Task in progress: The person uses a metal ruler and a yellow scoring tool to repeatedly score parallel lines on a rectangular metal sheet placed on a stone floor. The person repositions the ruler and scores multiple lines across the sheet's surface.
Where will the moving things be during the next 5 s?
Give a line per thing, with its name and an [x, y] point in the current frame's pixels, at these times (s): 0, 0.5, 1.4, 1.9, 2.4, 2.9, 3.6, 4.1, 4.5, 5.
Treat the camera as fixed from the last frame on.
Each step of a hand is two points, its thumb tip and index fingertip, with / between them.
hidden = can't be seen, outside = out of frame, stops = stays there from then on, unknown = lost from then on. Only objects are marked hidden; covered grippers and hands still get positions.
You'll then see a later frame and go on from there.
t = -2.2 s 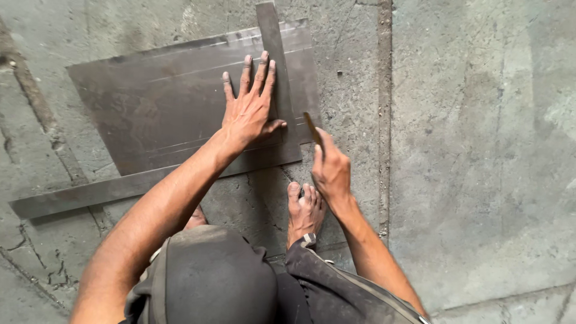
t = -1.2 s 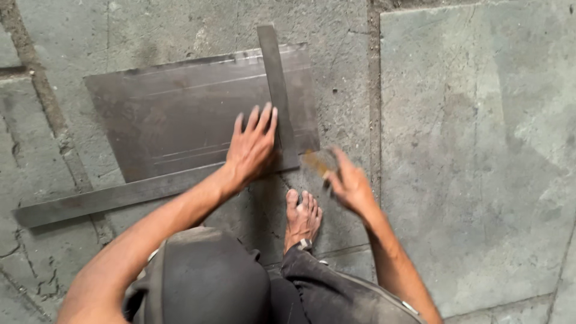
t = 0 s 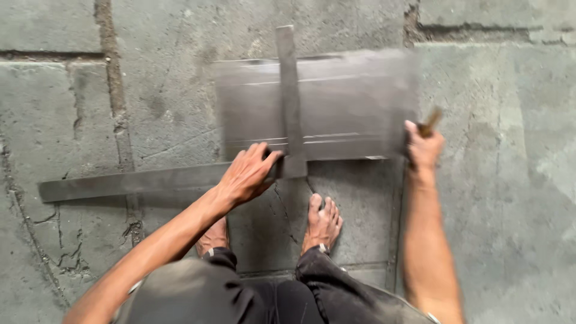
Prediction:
L-shaped steel square ruler: [234, 174] [217, 180] [197, 153] [199, 147] [199, 151] [195, 152] [193, 157] [192, 156] [194, 155] [197, 153]
yellow scoring blade: [430, 123] [362, 151] [274, 164] [273, 160] [269, 165] [268, 167] [284, 68] [288, 96] [275, 167] [277, 155]
rectangular metal sheet: [315, 108] [330, 86] stops
left hand: [271, 177]/[279, 151] [251, 186]/[266, 158] [237, 160]/[246, 141] [239, 156]/[250, 139] [243, 158]/[252, 140] [242, 159]/[251, 142] [259, 129]/[256, 73] [258, 129]/[257, 73] [258, 126]/[256, 71] [254, 167]/[250, 129]
right hand: [407, 124]/[409, 128] [352, 145]/[351, 140] [270, 165]/[272, 149] [271, 164]/[273, 148] [279, 170]/[273, 148] [277, 172]/[273, 150] [288, 85]/[290, 69] [296, 118]/[292, 100] [287, 183]/[277, 159] [279, 168]/[277, 158]

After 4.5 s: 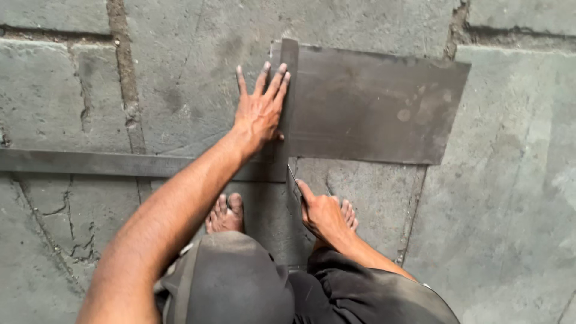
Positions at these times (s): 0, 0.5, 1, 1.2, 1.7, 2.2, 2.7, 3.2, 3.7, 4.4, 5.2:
L-shaped steel square ruler: [209, 167] [211, 164] [202, 163] [201, 162] [198, 155] [202, 151] [198, 154] [203, 155] [202, 164] [204, 164] [189, 199]
yellow scoring blade: [295, 182] [298, 168] [285, 175] [292, 173] [286, 167] [283, 164] [281, 167] [308, 138] [295, 124] [292, 188] [368, 165]
left hand: [280, 136]/[285, 74] [275, 182]/[274, 142] [267, 180]/[269, 140] [265, 178]/[267, 134] [260, 170]/[261, 139] [261, 167]/[260, 140] [259, 168]/[260, 143] [272, 140]/[275, 96] [273, 139]/[276, 77] [273, 135]/[276, 75] [250, 178]/[251, 170]
right hand: [307, 199]/[299, 174] [300, 184]/[298, 171] [292, 189]/[288, 172] [295, 186]/[291, 169] [289, 181]/[284, 167] [288, 179]/[283, 167] [288, 180]/[282, 166] [314, 153]/[310, 141] [298, 139]/[295, 111] [299, 202]/[295, 183] [359, 166]/[353, 161]

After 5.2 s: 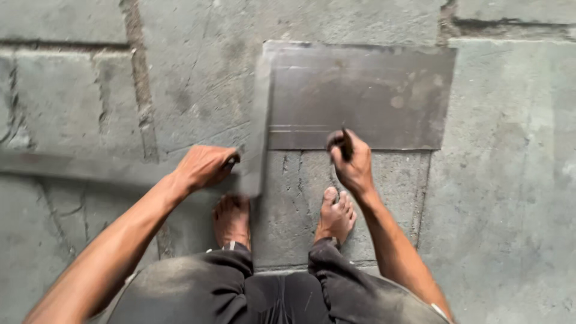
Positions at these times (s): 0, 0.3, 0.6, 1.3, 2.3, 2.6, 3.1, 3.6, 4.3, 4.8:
L-shaped steel square ruler: [180, 178] [175, 190] [168, 191] [298, 132] [310, 107] [338, 97] [328, 97] [315, 103] [315, 107] [315, 111]
yellow scoring blade: [346, 144] [350, 103] [343, 129] [377, 130] [435, 156] [362, 135] [346, 129] [351, 132] [341, 129] [351, 135]
rectangular metal sheet: [356, 97] [358, 107] [354, 125] [320, 140] stops
left hand: [237, 161]/[238, 154] [216, 181]/[219, 158] [207, 211]/[221, 181] [225, 142]/[230, 111] [222, 114]/[215, 96] [245, 75]/[234, 90] [243, 90]/[238, 89] [226, 112]/[223, 94] [223, 113]/[222, 96] [222, 115]/[220, 98]
right hand: [338, 146]/[331, 141] [358, 125]/[360, 88] [351, 141]/[357, 109] [368, 140]/[371, 122] [432, 152]/[431, 145] [357, 137]/[356, 125] [343, 131]/[341, 115] [333, 124]/[341, 114] [321, 122]/[328, 114] [330, 126]/[340, 119]

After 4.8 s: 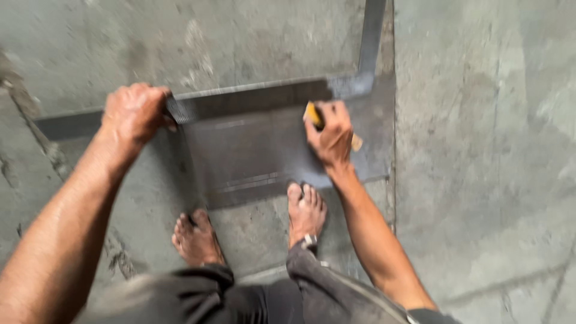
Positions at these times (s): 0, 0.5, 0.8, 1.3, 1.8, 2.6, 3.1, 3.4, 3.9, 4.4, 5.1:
L-shaped steel square ruler: [284, 96] [279, 93] [280, 97] [283, 96] [287, 98] [245, 146] [238, 144] [239, 146] [235, 148] [211, 150] [215, 149]
yellow scoring blade: [330, 126] [332, 119] [337, 142] [300, 129] [297, 160] [331, 136] [357, 139] [325, 122] [317, 79] [337, 123] [293, 125]
left hand: [173, 127]/[163, 106] [172, 123]/[163, 105] [174, 126]/[165, 111] [179, 125]/[167, 105] [182, 126]/[172, 114] [136, 179]/[149, 140] [135, 179]/[151, 142] [132, 180]/[154, 143] [127, 179]/[151, 147] [94, 183]/[116, 150] [94, 178]/[118, 148]
right hand: [305, 119]/[315, 108] [310, 114]/[318, 102] [302, 143]/[309, 139] [278, 124]/[286, 112] [273, 167]/[277, 152] [328, 137]/[330, 122] [357, 146]/[356, 126] [329, 128]/[329, 113] [319, 90]/[321, 79] [337, 134]/[340, 118] [299, 140]/[298, 121]

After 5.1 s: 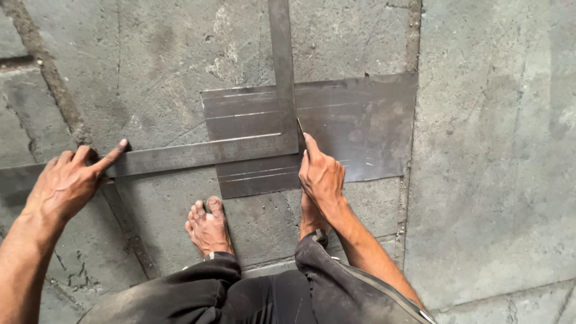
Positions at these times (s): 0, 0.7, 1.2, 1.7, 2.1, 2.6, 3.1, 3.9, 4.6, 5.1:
L-shaped steel square ruler: [220, 151] [232, 149] [315, 126] [323, 118] [323, 122] [326, 143] [323, 166] [189, 218] [210, 302] outside
yellow scoring blade: [302, 135] [321, 163] [357, 124] [358, 113] [358, 120] [326, 129] [341, 156] [323, 220] [309, 194] [223, 209]
left hand: [97, 176]/[123, 147] [119, 176]/[129, 141] [216, 149]/[216, 117] [215, 144]/[213, 114] [215, 146]/[210, 118] [261, 177]/[279, 153] [251, 195]/[252, 168] [251, 262]/[237, 250] [243, 239]/[230, 228] [252, 254]/[238, 257]
right hand: [307, 151]/[307, 131] [330, 167]/[326, 150] [351, 135]/[359, 106] [350, 129]/[358, 100] [352, 131]/[360, 103] [341, 131]/[325, 127] [359, 160]/[349, 148] [326, 225]/[324, 219] [309, 193]/[310, 180] [219, 216]/[213, 202]

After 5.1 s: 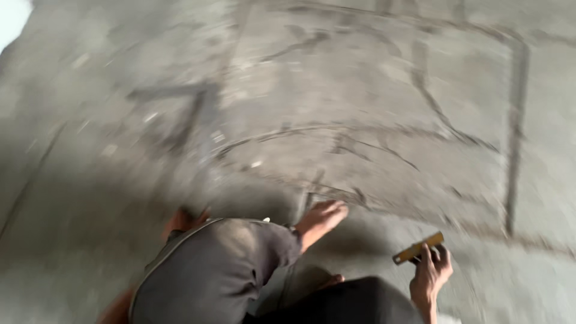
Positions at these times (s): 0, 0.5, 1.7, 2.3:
L-shaped steel square ruler: [184, 135] [168, 114] hidden hidden
yellow scoring blade: [419, 248] [282, 183] hidden hidden
rectangular metal sheet: [375, 310] [375, 310] [375, 310] outside
left hand: [298, 230]/[295, 211] [156, 194]/[145, 208] [448, 239]/[460, 235] [421, 262]/[422, 247]
right hand: [423, 246]/[427, 243] [300, 183]/[297, 175] outside [349, 300]/[370, 312]

